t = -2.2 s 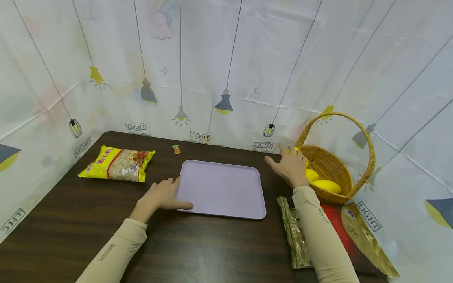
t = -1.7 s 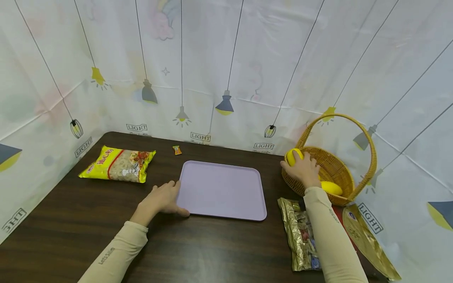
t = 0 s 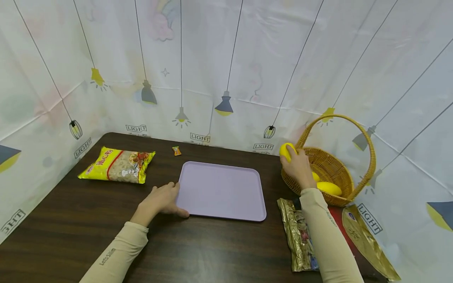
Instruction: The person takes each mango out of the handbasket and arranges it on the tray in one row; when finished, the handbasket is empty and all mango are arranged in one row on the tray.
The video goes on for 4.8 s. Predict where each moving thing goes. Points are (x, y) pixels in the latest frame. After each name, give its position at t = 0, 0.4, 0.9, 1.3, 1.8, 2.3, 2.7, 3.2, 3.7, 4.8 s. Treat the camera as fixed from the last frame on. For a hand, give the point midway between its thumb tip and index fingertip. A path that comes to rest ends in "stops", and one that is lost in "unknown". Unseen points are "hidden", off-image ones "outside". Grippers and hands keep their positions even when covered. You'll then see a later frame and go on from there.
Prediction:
yellow mango: (287, 153) (276, 153) (259, 156) (244, 161) (228, 168) (214, 173) (207, 174) (196, 173) (189, 171) (190, 171)
right hand: (291, 150) (280, 150) (261, 154) (247, 159) (232, 167) (220, 171) (212, 174) (202, 172) (195, 171) (220, 165)

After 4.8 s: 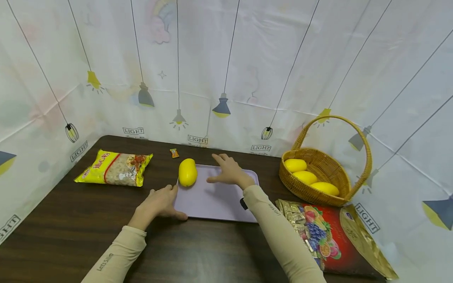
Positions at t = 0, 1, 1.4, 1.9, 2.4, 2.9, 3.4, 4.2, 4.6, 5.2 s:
yellow mango: (304, 178) (304, 178) (304, 178) (304, 178) (303, 175) (302, 175) (302, 173) (302, 167) (294, 162) (275, 158)
right hand: (218, 167) (281, 157) (296, 160) (303, 166) (305, 170) (304, 171) (305, 169) (304, 161) (298, 156) (279, 153)

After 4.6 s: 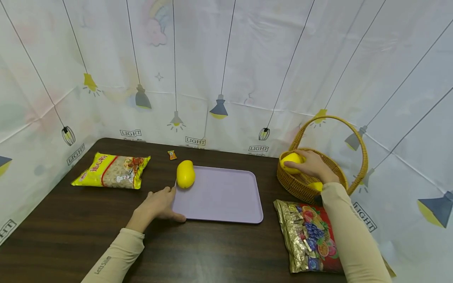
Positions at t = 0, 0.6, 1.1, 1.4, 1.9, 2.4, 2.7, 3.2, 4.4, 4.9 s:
yellow mango: (292, 163) (272, 159) (251, 161) (239, 164) (225, 173) (215, 179) (211, 179) (205, 177) stops
right hand: (295, 156) (276, 153) (255, 157) (244, 160) (230, 167) (220, 174) (215, 174) (209, 172) (226, 162) (246, 158)

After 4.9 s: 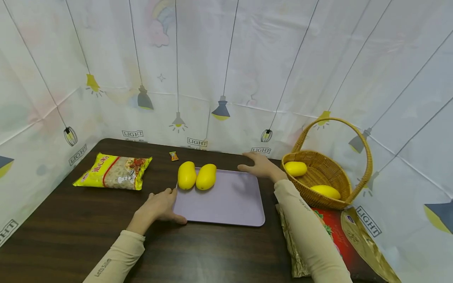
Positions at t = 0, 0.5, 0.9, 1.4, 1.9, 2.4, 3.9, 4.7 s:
yellow mango: (295, 168) (295, 168) (295, 168) (295, 168) (295, 167) (294, 167) (296, 163) (287, 159)
right hand: (248, 160) (265, 156) (280, 155) (290, 157) (297, 160) (298, 162) (299, 159) (292, 155)

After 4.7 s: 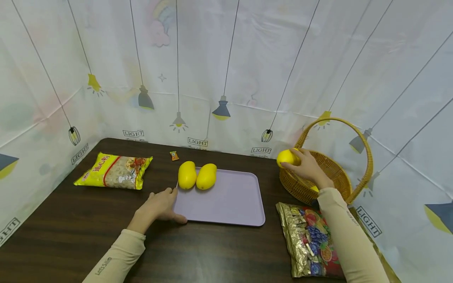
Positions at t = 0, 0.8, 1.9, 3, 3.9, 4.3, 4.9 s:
yellow mango: (287, 159) (257, 165) (226, 179) stops
right hand: (292, 156) (262, 164) (233, 178) (232, 178) (266, 163) (290, 168) (314, 174)

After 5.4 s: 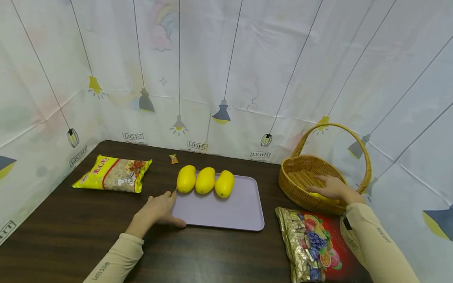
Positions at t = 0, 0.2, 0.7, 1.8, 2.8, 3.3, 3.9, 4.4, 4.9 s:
yellow mango: (322, 197) hidden hidden (316, 189) (315, 185) (311, 181) (296, 175) (277, 175) (255, 180)
right hand: (315, 181) (315, 181) (319, 184) (316, 185) (316, 181) (313, 174) (299, 171) (280, 170) (259, 175)

